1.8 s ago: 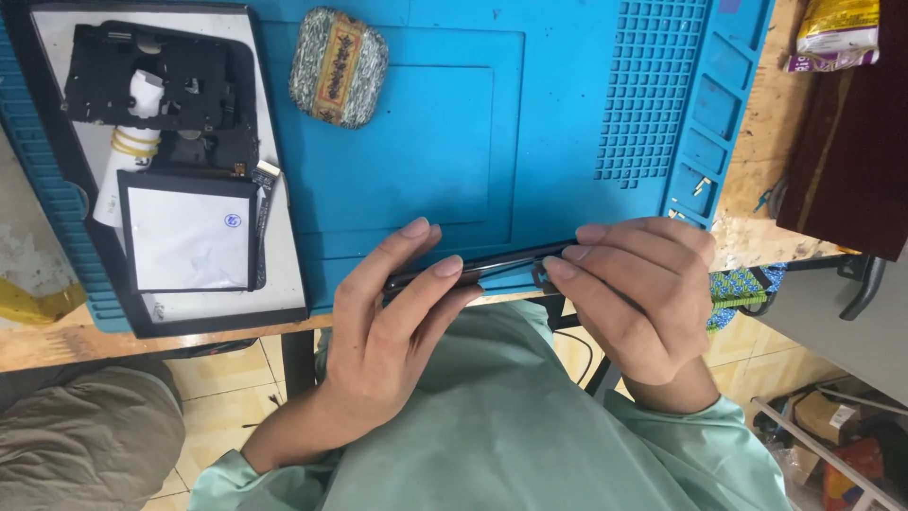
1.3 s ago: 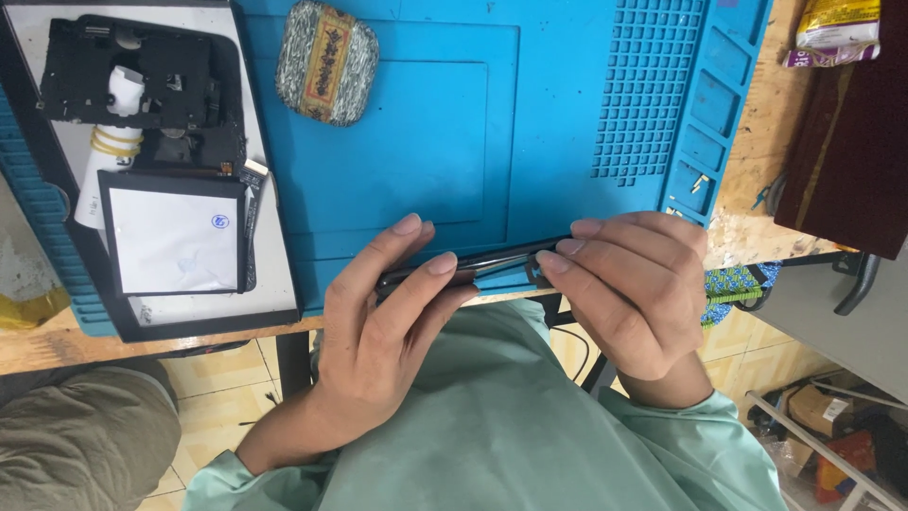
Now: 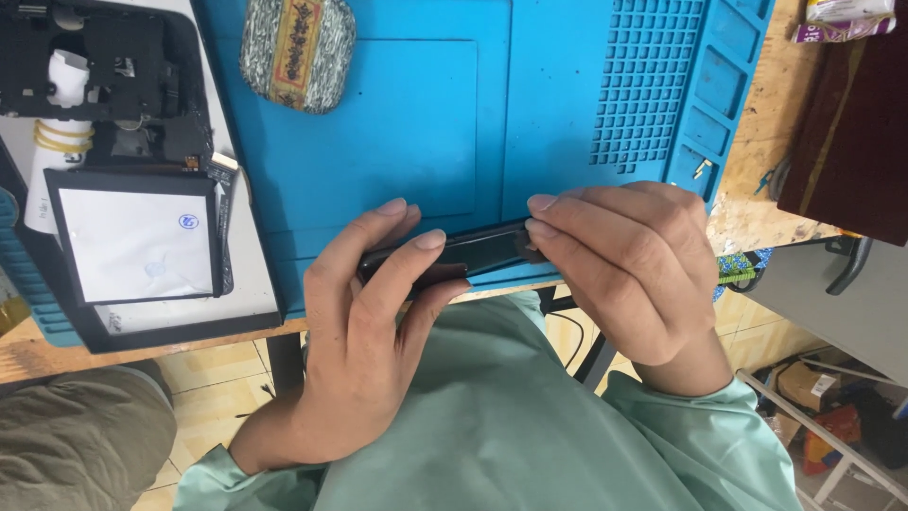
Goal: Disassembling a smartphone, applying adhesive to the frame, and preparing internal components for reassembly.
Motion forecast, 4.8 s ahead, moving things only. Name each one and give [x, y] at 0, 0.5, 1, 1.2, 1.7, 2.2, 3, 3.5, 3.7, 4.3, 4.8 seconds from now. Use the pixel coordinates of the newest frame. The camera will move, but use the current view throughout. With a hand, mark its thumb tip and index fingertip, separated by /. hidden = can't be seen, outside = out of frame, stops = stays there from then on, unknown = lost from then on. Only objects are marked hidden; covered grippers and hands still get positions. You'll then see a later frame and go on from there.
black smartphone: [474, 251] [474, 252] [479, 253] [482, 256] [493, 256] [486, 247] [491, 245] [497, 248] [496, 248] [506, 235] [493, 220]
small thin metal blade: [526, 246] [522, 244] [535, 243] [539, 245] [541, 274] [535, 261] [551, 249] [557, 255] [552, 256] [587, 191] [532, 164]
left hand: [451, 278]/[430, 236] [452, 279]/[428, 237] [457, 277]/[428, 236] [462, 279]/[430, 239] [460, 267]/[452, 248] [460, 268]/[450, 233] [462, 262]/[450, 228] [459, 259]/[455, 238] [461, 259]/[452, 236] [494, 288]/[463, 189] [486, 283]/[443, 212]
right hand: [550, 241]/[539, 225] [534, 237]/[531, 227] [548, 224]/[538, 228] [559, 235]/[542, 225] [555, 261]/[560, 251] [548, 251]/[549, 238] [565, 234]/[556, 236] [567, 246]/[559, 243] [568, 246]/[556, 240] [600, 195]/[593, 184] [547, 163]/[539, 153]

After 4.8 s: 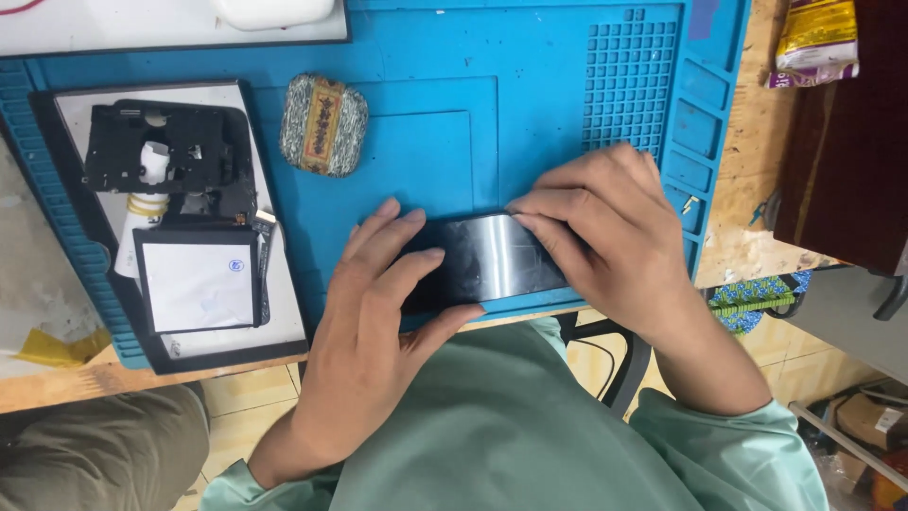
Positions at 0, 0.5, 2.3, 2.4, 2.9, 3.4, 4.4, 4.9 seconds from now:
black smartphone: [480, 261] [473, 257] [498, 308] [492, 301] [490, 296] [498, 301] [488, 277] [489, 263]
small thin metal blade: [512, 213] [505, 212] hidden hidden hidden hidden [536, 234] [528, 217]
small squeeze bottle with yellow label: hidden hidden hidden [729, 348] [586, 309] [721, 235] hidden hidden
left hand: [478, 316]/[435, 256] [475, 319]/[419, 283] [477, 348]/[433, 296] [475, 342]/[431, 286] [479, 338]/[435, 280] [479, 340]/[441, 285] [476, 310]/[448, 231] [477, 314]/[450, 217]

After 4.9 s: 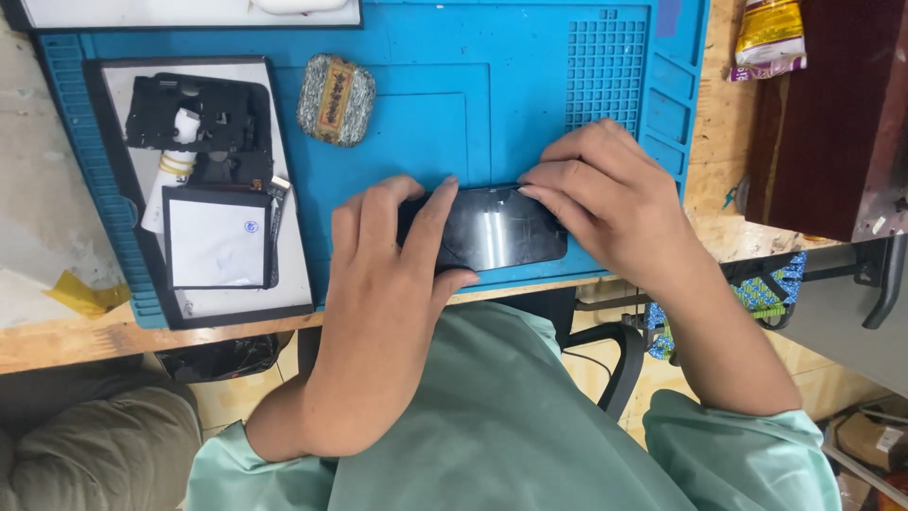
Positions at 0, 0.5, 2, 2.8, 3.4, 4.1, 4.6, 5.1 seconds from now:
black smartphone: [484, 229] [485, 226] [479, 242] [488, 249] [477, 238] [478, 229] stops
small thin metal blade: [519, 186] [515, 186] [511, 212] [516, 230] [502, 218] [499, 207] [506, 210] [499, 220]
left hand: [473, 281]/[449, 182] [485, 271]/[446, 178] [474, 283]/[452, 199] [467, 272]/[470, 219] [478, 281]/[468, 199] [475, 266]/[467, 192] [468, 257]/[468, 195] [470, 256]/[471, 198]
right hand: [528, 191]/[528, 180] [521, 187]/[525, 177] [524, 218]/[516, 200] [524, 241]/[521, 218] [532, 224]/[517, 203] [523, 211]/[510, 198] [513, 212]/[511, 197] [526, 224]/[512, 208]

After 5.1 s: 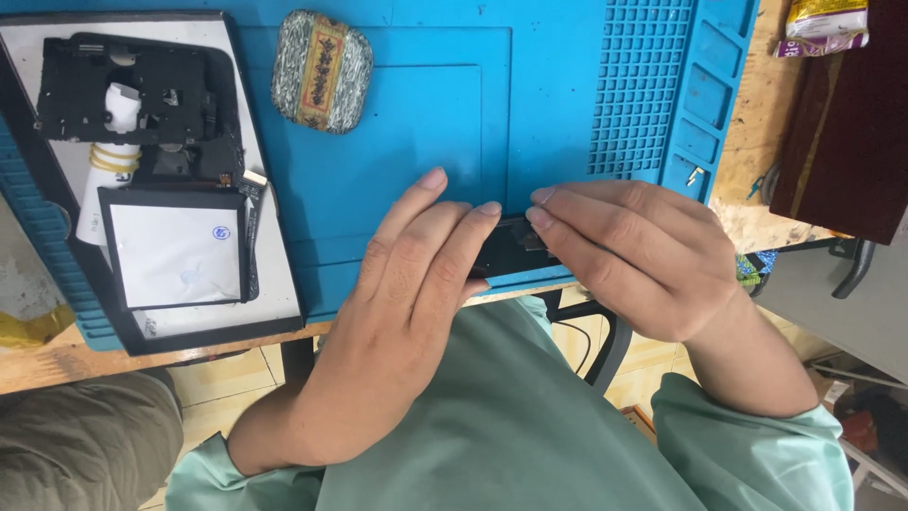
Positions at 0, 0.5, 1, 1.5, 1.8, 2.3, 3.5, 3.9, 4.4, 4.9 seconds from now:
black smartphone: [502, 247] [504, 246] [506, 248] [507, 248] [510, 252] [537, 258] [513, 250] [493, 224] [482, 222] [484, 220]
small thin metal blade: [526, 236] [528, 241] [533, 235] [538, 246] [558, 246] [629, 246] [563, 226] [521, 182] stops
left hand: [488, 273]/[492, 208] [488, 279]/[493, 211] [488, 280]/[493, 211] [487, 278]/[498, 214] [484, 269]/[500, 216] [507, 297]/[522, 198] [509, 315]/[484, 286] [488, 285]/[419, 266] [478, 290]/[407, 298] [479, 287]/[406, 307]
right hand: [561, 244]/[541, 220] [556, 245]/[542, 224] [547, 238]/[540, 222] [564, 239]/[543, 228] [581, 219]/[574, 221] [647, 253]/[642, 236] [587, 247]/[568, 227] [545, 189]/[529, 173] [533, 179]/[527, 173] [533, 173]/[524, 170]

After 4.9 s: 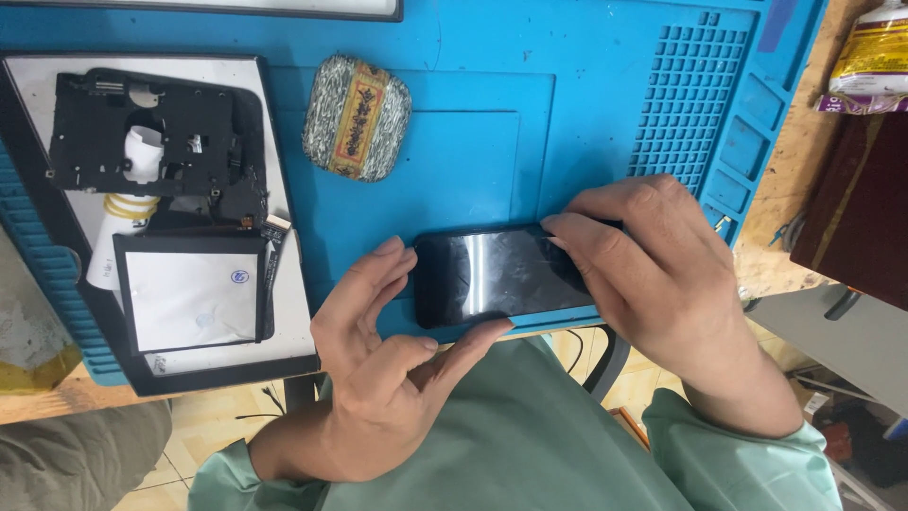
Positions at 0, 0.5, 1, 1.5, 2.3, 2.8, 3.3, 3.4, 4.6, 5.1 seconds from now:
black smartphone: [511, 273] [511, 271] [514, 271] [506, 272] [548, 331] [561, 393] [561, 393] [561, 393] [538, 322] [539, 331]
left hand: [497, 333]/[423, 355] [499, 332]/[425, 355] [498, 334]/[426, 355] [496, 328]/[429, 349] [522, 348]/[487, 270] outside outside outside [512, 361]/[494, 298] [514, 365]/[494, 306]
right hand: [565, 228]/[556, 223] [568, 225]/[559, 222] [565, 228]/[558, 221] [557, 230]/[551, 219] [573, 268]/[578, 250] outside unknown

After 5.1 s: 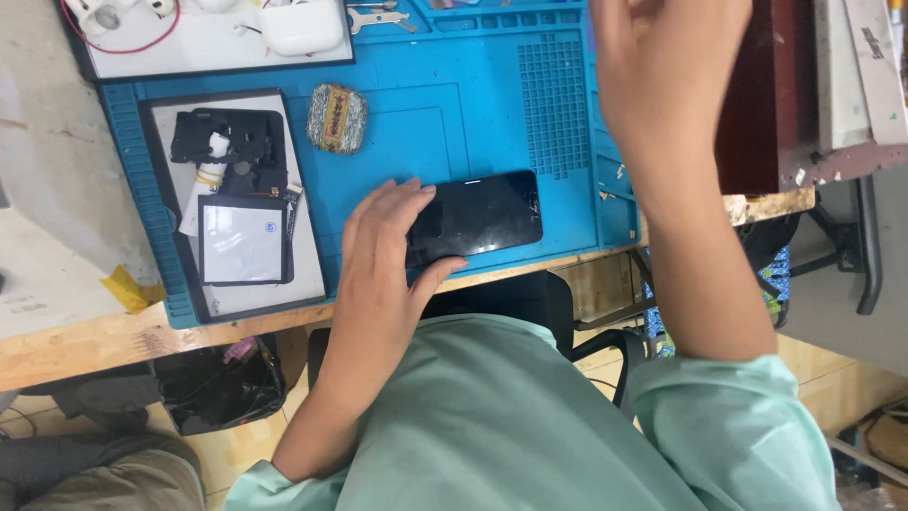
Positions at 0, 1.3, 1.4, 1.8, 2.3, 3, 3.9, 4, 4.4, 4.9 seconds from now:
black smartphone: [471, 217] [479, 200] [478, 200] [476, 198] [475, 199] [460, 213] [482, 224] stops
small thin metal blade: hidden [480, 167] [480, 167] [480, 167] [479, 163] [478, 179] [506, 225] stops
left hand: [465, 257]/[430, 192] [472, 162]/[468, 162] [469, 160]/[467, 166] [466, 160]/[462, 173] [479, 175]/[466, 128] [453, 258]/[435, 154] [436, 226]/[467, 204] [431, 224]/[467, 203] stops
right hand: [555, 83]/[572, 50] [486, 161]/[493, 158] [486, 160]/[493, 158] [486, 161]/[491, 159] [480, 156]/[489, 156] [484, 182]/[488, 177] [512, 215]/[516, 214] stops

